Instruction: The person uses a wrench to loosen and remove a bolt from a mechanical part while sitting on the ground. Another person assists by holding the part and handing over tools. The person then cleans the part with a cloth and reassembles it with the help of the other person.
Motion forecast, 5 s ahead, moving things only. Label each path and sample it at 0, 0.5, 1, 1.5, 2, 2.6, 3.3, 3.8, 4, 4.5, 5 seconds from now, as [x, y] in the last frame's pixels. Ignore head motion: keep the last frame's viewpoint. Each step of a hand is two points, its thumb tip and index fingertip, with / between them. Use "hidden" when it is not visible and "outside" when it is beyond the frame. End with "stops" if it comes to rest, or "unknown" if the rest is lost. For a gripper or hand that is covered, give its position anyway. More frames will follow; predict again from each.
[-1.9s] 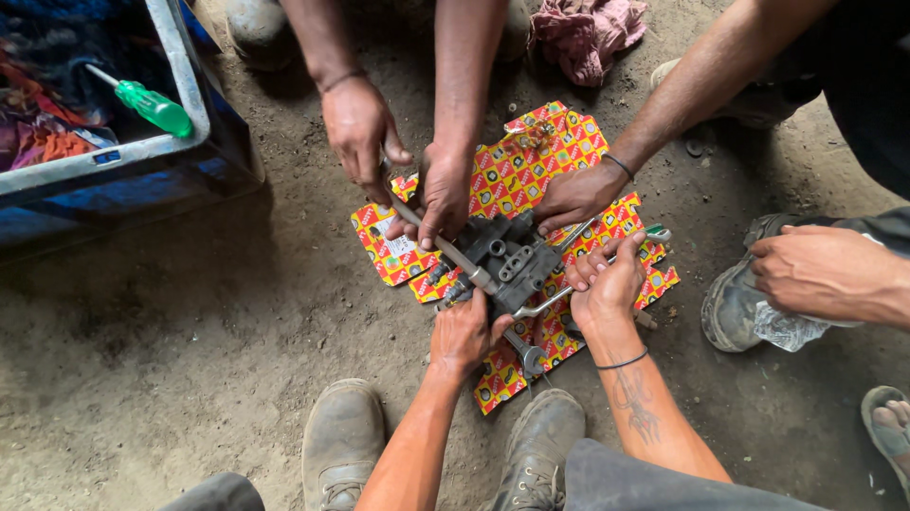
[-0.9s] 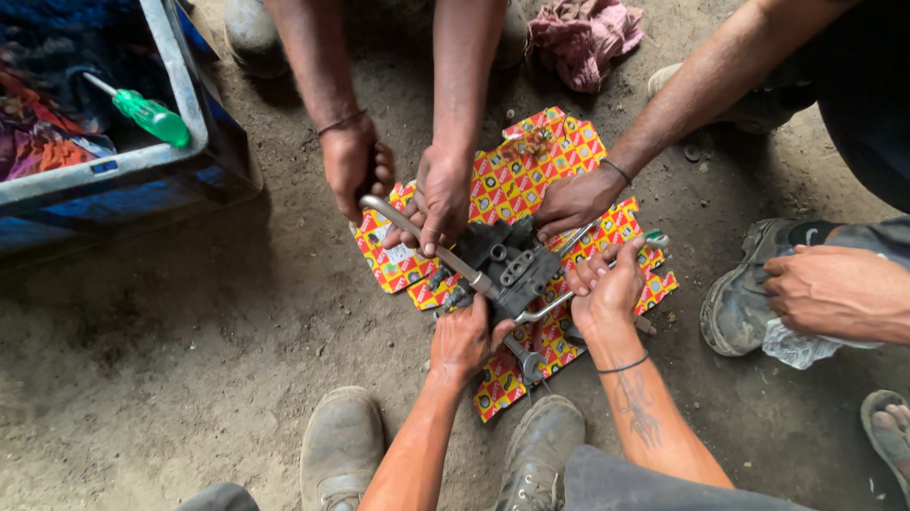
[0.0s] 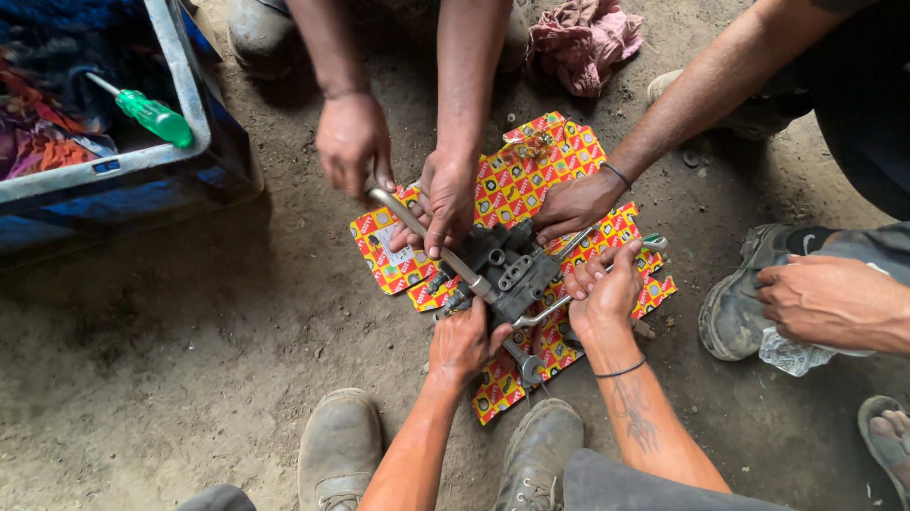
offset ring wrench: [584, 287] [586, 287] [585, 288] [591, 287] [586, 289] [588, 284] [562, 293] [566, 285] [581, 297] [616, 317] [614, 286]
dark metal valve block: [506, 271] [507, 271] [506, 270] [505, 269] [506, 271] [505, 286] [483, 294] [490, 273] [497, 273] [502, 275] [498, 280]
left hand: [512, 327]/[482, 308] [513, 326]/[480, 309] [512, 326]/[480, 304] [510, 325]/[481, 308] [507, 329]/[478, 312] [503, 345]/[477, 313] [479, 355]/[457, 339] [482, 331]/[458, 301] [497, 329]/[467, 290] [505, 331]/[475, 297] [497, 339]/[475, 322]
right hand: [643, 241]/[609, 259] [647, 243]/[611, 259] [647, 242]/[611, 259] [661, 246]/[614, 266] [689, 228]/[657, 235] [648, 229]/[625, 261] [597, 236]/[588, 259] [592, 232]/[590, 235] [610, 249]/[610, 253] [650, 288]/[661, 282] [584, 275]/[632, 283]

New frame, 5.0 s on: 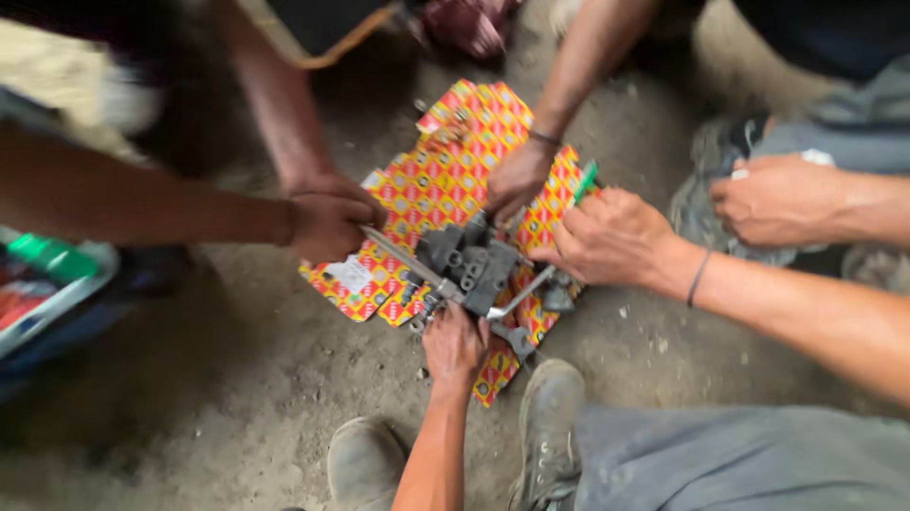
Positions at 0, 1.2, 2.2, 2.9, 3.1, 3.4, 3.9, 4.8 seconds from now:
offset ring wrench: [545, 275] [538, 284] [595, 354] [591, 345] stops
valve housing with rusty pipe fitting: [559, 291] [559, 291] [559, 291] [559, 291] [549, 283] [550, 287] [571, 313] [553, 347]
left hand: [486, 319]/[460, 310] [470, 318]/[443, 311] [476, 321]/[450, 302] [534, 341]/[513, 347] [535, 323]/[518, 325] [526, 321]/[505, 323] [534, 324]/[525, 304] [538, 367]/[533, 285]
right hand: [534, 249]/[581, 242] [544, 253]/[566, 255] [604, 351]/[616, 354] [577, 279]/[568, 251] [579, 289]/[569, 259] [580, 294]/[569, 265] [598, 314]/[592, 299] [576, 381]/[617, 340]

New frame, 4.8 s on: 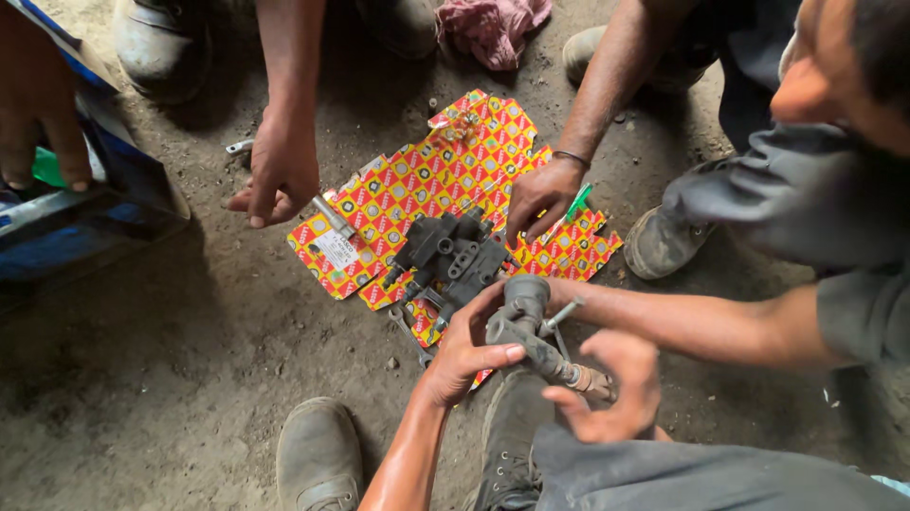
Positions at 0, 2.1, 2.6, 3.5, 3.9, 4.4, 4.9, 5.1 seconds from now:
dark metal valve block: [455, 257] hidden [459, 248] [449, 251] [446, 252] [448, 247] [456, 240] [460, 232]
valve housing with rusty pipe fitting: [533, 341] [523, 230] [579, 263] [576, 302] [575, 320] [616, 377] [573, 261] [582, 255]
left hand: [516, 356]/[520, 283] [481, 208]/[503, 181] [463, 219]/[464, 200] [397, 214]/[376, 180] [421, 264]/[417, 208] [432, 262]/[406, 196] [447, 250]/[411, 194] [453, 243]/[412, 207]
right hand: [551, 379]/[598, 339] [526, 283]/[494, 198] [566, 305]/[576, 238] unknown

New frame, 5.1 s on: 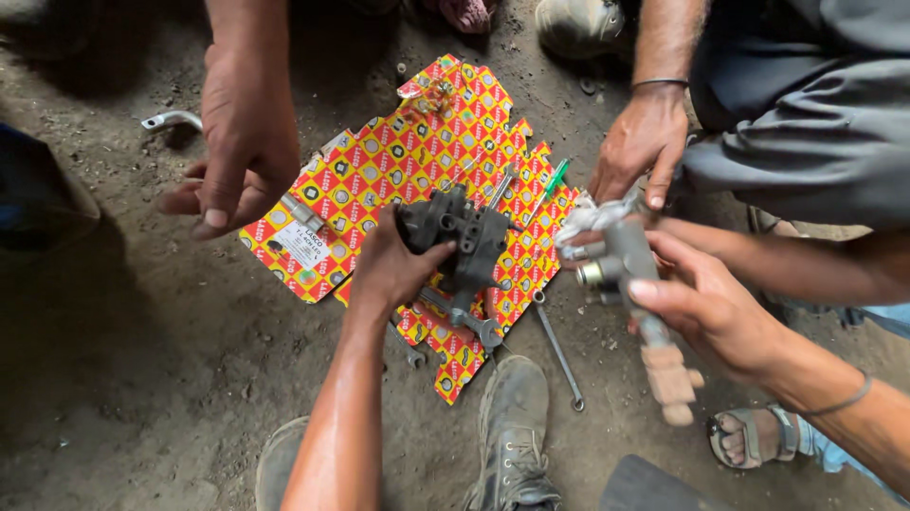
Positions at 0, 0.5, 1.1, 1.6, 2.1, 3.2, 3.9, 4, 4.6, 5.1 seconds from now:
dark metal valve block: [455, 238] [485, 252] [498, 244] [499, 238] [496, 241] [504, 239] [508, 235] stops
valve housing with rusty pipe fitting: [636, 281] [594, 256] [608, 225] [618, 219] [590, 228] [589, 221] [608, 213] [609, 212] [607, 210] [670, 180]
left hand: [451, 253]/[396, 212] [486, 275]/[424, 207] [505, 262]/[437, 205] [508, 260]/[438, 203] [507, 270]/[439, 200] [519, 276]/[447, 203] [525, 270]/[457, 205] stops
right hand: [642, 289]/[610, 251] [597, 247]/[582, 232] [611, 206]/[577, 213] [616, 200]/[589, 204] [581, 218]/[586, 218] [583, 205]/[567, 219] [605, 192]/[577, 208] [601, 196]/[575, 210] [600, 189]/[583, 203] [687, 152]/[642, 178]

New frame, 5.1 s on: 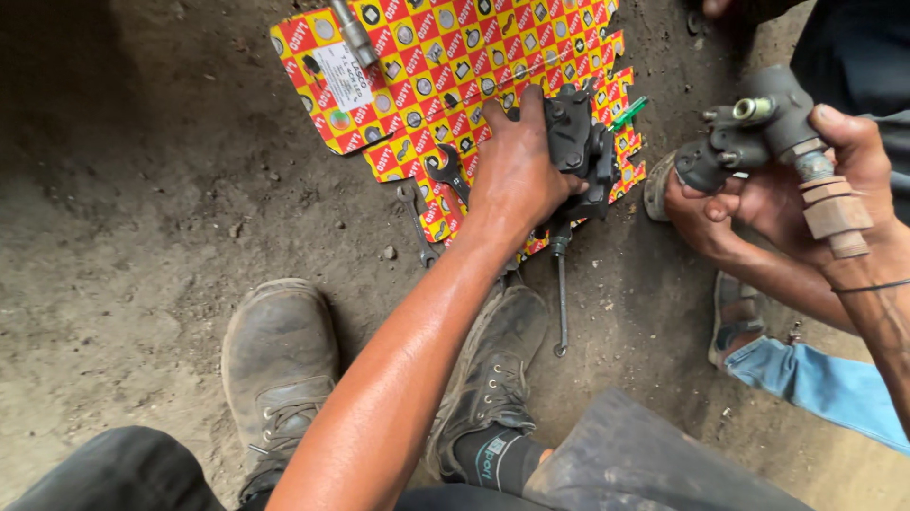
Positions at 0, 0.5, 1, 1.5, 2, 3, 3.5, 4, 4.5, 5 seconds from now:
dark metal valve block: [577, 145] [576, 145] [576, 147] [577, 140] [577, 140] [577, 141] [572, 138] [566, 148] [492, 148] [477, 148]
valve housing with rusty pipe fitting: [785, 139] [694, 154] [671, 157] [660, 153] [656, 159] [642, 161] [634, 161] [626, 204] [532, 178] [511, 171]
left hand: [578, 191]/[530, 89] [579, 192]/[527, 88] [580, 190]/[525, 87] [581, 187]/[527, 89] [581, 186]/[528, 88] [583, 184]/[528, 87] [587, 178]/[523, 79] [581, 205]/[537, 106] [516, 183]/[460, 102] [497, 175]/[453, 100]
right hand: [826, 109]/[751, 128] [709, 125]/[660, 139] [678, 126]/[636, 146] [665, 130]/[642, 146] [661, 133]/[658, 148] [644, 137]/[642, 145] [660, 136]/[643, 152] [646, 183]/[633, 185] [542, 164]/[566, 171] outside

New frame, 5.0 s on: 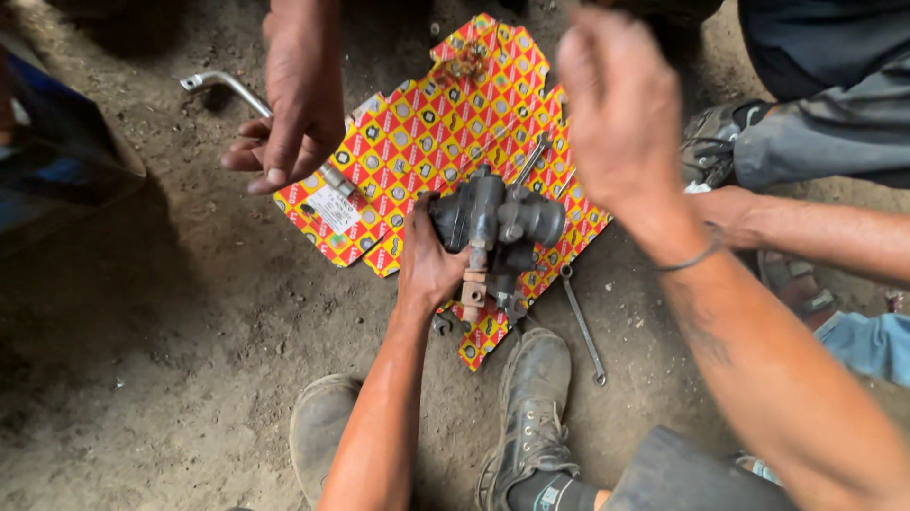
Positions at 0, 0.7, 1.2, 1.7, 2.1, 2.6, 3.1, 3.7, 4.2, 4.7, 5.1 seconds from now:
dark metal valve block: [459, 223] [470, 211] [471, 212] [472, 211] [470, 212] [469, 213] [474, 212] [480, 210] stops
valve housing with rusty pipe fitting: [493, 233] [507, 223] [504, 223] [504, 225] [507, 228] [507, 228] [507, 228] [507, 228] [515, 219] stops
left hand: [482, 240]/[430, 190] [493, 235]/[433, 180] [495, 235]/[434, 178] [496, 234]/[437, 180] [491, 239]/[434, 184] [490, 241]/[433, 184] [499, 242]/[478, 185] [497, 238]/[447, 178] [500, 233]/[439, 175] [505, 231]/[446, 172] [505, 234]/[448, 173]
right hand: [568, 57]/[573, 48] [555, 209]/[541, 184] [533, 193]/[553, 183] [543, 202]/[558, 189] outside [547, 107]/[548, 80] [412, 236]/[377, 192] [726, 55]/[765, 5] [557, 201]/[558, 176] [562, 203]/[576, 189] [552, 194]/[578, 191]

